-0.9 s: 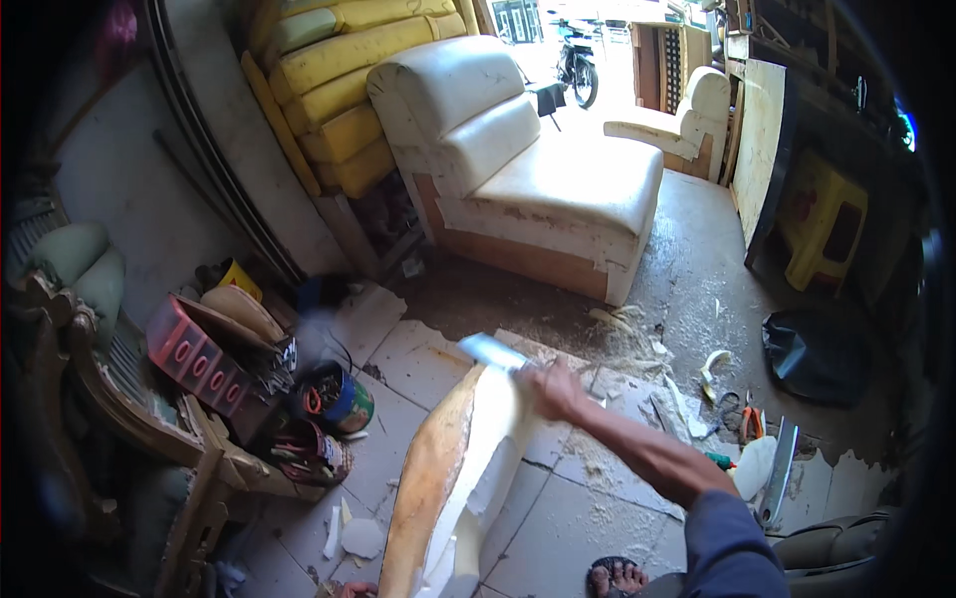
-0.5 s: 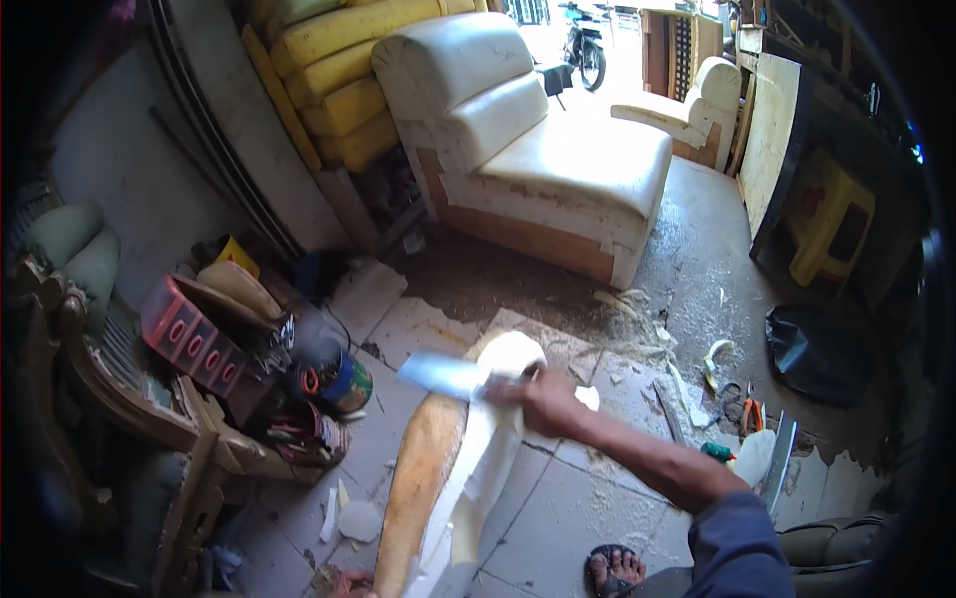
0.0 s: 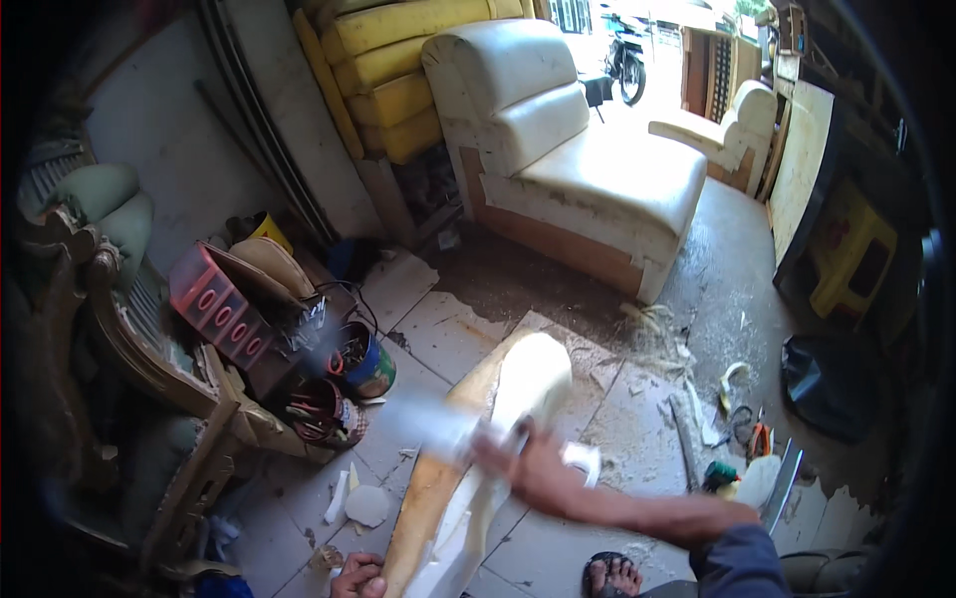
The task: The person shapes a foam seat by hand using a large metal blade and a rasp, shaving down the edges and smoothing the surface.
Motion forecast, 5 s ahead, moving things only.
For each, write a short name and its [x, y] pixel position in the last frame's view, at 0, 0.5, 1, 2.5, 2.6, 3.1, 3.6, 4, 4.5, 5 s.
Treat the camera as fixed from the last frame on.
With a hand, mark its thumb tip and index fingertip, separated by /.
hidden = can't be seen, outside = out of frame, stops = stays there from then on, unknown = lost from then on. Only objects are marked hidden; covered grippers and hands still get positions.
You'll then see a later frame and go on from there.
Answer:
white and yellow foam motorcycle seat: [471, 466] [466, 488] [469, 479] [462, 473] [466, 463] [480, 448] [491, 445] [462, 456] [411, 450] [448, 442]
long flat metal rasp: [485, 441] [525, 396] [468, 457] [529, 354] [505, 375] [575, 340] [621, 382] [621, 382] [622, 385] [628, 459]
left hand: [388, 591]/[384, 566] outside/[396, 572] [402, 593]/[398, 567] [391, 593]/[394, 568] outside/[393, 573] outside/[381, 573] outside/[395, 580] outside/[373, 571] [331, 544]/[307, 527] [396, 515]/[386, 520]
right hand: [524, 428]/[506, 405] [515, 482]/[490, 456] [503, 452]/[468, 434] [514, 390]/[506, 365] [521, 369]/[526, 345] [581, 369]/[568, 351] [440, 533]/[410, 517] [543, 363]/[550, 343] [618, 428]/[639, 398] [628, 500]/[635, 486]

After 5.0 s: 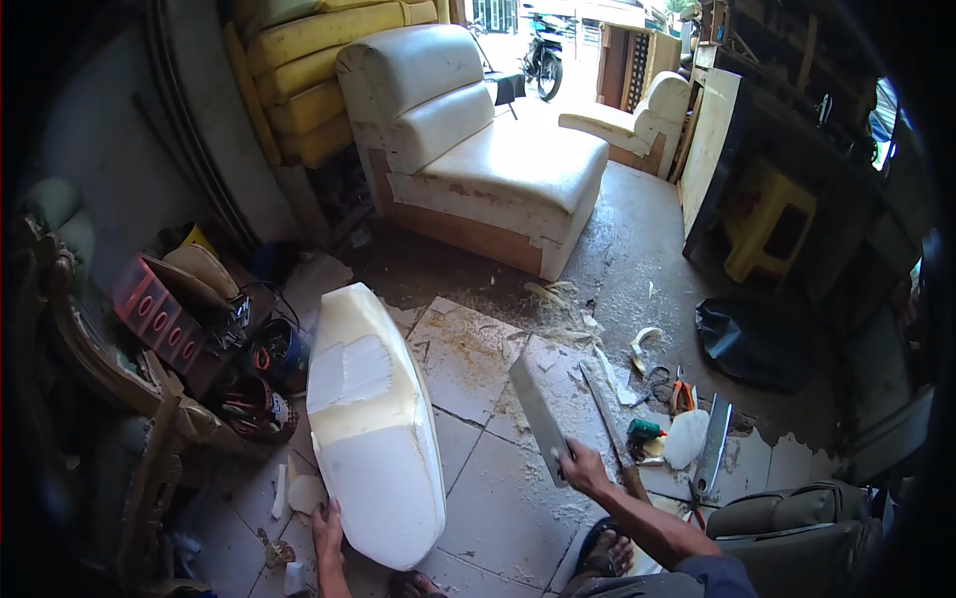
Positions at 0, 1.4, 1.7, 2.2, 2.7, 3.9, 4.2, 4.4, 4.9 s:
white and yellow foam motorcycle seat: [373, 426] [325, 345] [342, 354] [416, 421] stops
long flat metal rasp: [542, 422] [509, 337] [441, 449] [600, 348] [546, 422] [558, 415] [564, 415] [565, 414] [584, 431]
left hand: [334, 500]/[329, 509] [204, 392]/[230, 381] [230, 413]/[257, 399] [312, 498]/[270, 476] [463, 494]/[445, 463] [477, 499]/[462, 468] [484, 508]/[467, 474] [480, 501]/[465, 470] [384, 432]/[389, 449]
right hand: [553, 463]/[559, 451] [509, 376]/[515, 377] [491, 446]/[492, 441] [612, 389]/[613, 391] [574, 453]/[576, 453] [582, 446]/[585, 445] [583, 452]/[587, 452] [587, 451]/[593, 450] [567, 493]/[576, 461]

